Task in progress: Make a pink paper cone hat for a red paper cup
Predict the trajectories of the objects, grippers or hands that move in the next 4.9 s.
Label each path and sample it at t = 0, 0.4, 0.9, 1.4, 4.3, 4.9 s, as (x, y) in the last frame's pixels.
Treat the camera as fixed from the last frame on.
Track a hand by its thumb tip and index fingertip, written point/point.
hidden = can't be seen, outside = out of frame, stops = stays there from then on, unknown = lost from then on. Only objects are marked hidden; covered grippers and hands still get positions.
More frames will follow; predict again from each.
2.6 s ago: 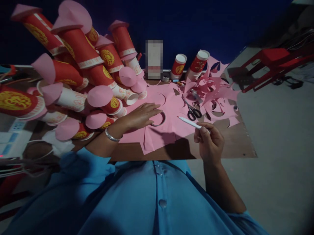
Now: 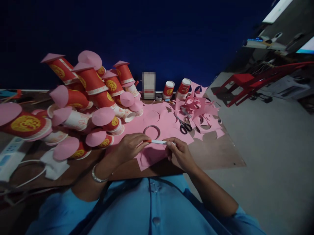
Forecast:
white marker pen: (160, 142) (177, 127) (183, 120) (185, 120) hidden hidden
red marker cap: (149, 141) (167, 124) (177, 117) (177, 116) hidden hidden
round bangle ring: (152, 133) (152, 133) (152, 133) (142, 137) (175, 115) (175, 115)
black-handled scissors: (183, 125) (183, 125) (183, 125) (183, 125) (180, 114) (186, 112)
pink paper sheet: (153, 137) (153, 137) (153, 137) (153, 137) (155, 139) (150, 122)
left hand: (149, 140)/(150, 141) (148, 138)/(150, 125) (151, 139)/(150, 126) (142, 143)/(135, 131) (157, 133)/(153, 129) (148, 119)/(144, 118)
right hand: (166, 142)/(162, 144) (180, 129)/(176, 128) (184, 123)/(183, 120) (185, 128)/(185, 127) (179, 118)/(177, 111) (185, 117)/(183, 109)

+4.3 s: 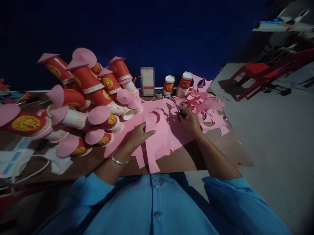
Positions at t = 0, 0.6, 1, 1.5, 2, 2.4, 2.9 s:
black-handled scissors: (179, 111) (183, 109) (179, 129) (168, 139) (158, 141) stops
pink paper sheet: (154, 137) (147, 120) (144, 119) (145, 131) (145, 133) stops
left hand: (155, 131)/(151, 127) (144, 117)/(141, 115) (138, 113)/(133, 114) (140, 113)/(137, 111) (145, 116)/(143, 114) (146, 122)/(142, 109) (148, 122)/(143, 112)
right hand: (179, 115)/(177, 108) (184, 115)/(182, 106) (179, 135)/(178, 126) (170, 148)/(166, 137) (164, 149)/(159, 140) (165, 147)/(161, 139) (166, 148)/(162, 141)

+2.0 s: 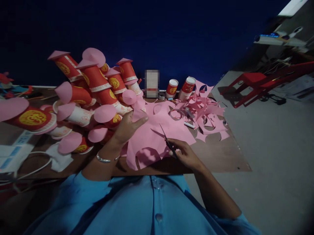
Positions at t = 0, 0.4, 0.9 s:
left hand: (150, 116)/(148, 115) (151, 122)/(147, 110) (152, 123)/(148, 113)

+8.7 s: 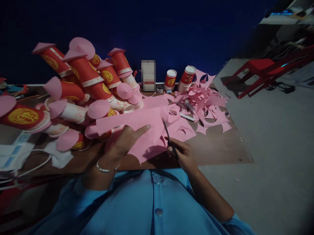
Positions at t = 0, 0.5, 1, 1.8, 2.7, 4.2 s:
left hand: (150, 126)/(138, 135) (150, 126)/(134, 135) (148, 127)/(137, 134) (150, 124)/(144, 127) (147, 128)/(136, 127) unknown

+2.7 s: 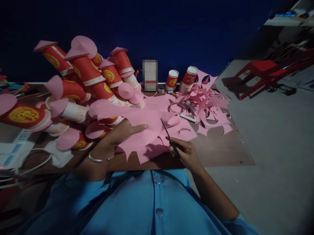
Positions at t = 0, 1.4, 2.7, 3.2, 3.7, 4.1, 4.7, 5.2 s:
pink paper sheet: (141, 125) hidden (142, 129) (140, 122) (139, 125) (139, 121) (141, 118) (145, 121)
right hand: (168, 147)/(164, 138) (168, 148)/(164, 139) (170, 148)/(165, 140) (166, 148)/(163, 139) (166, 150)/(162, 144) (167, 149)/(163, 143) (167, 151)/(161, 144) (168, 146)/(164, 138)

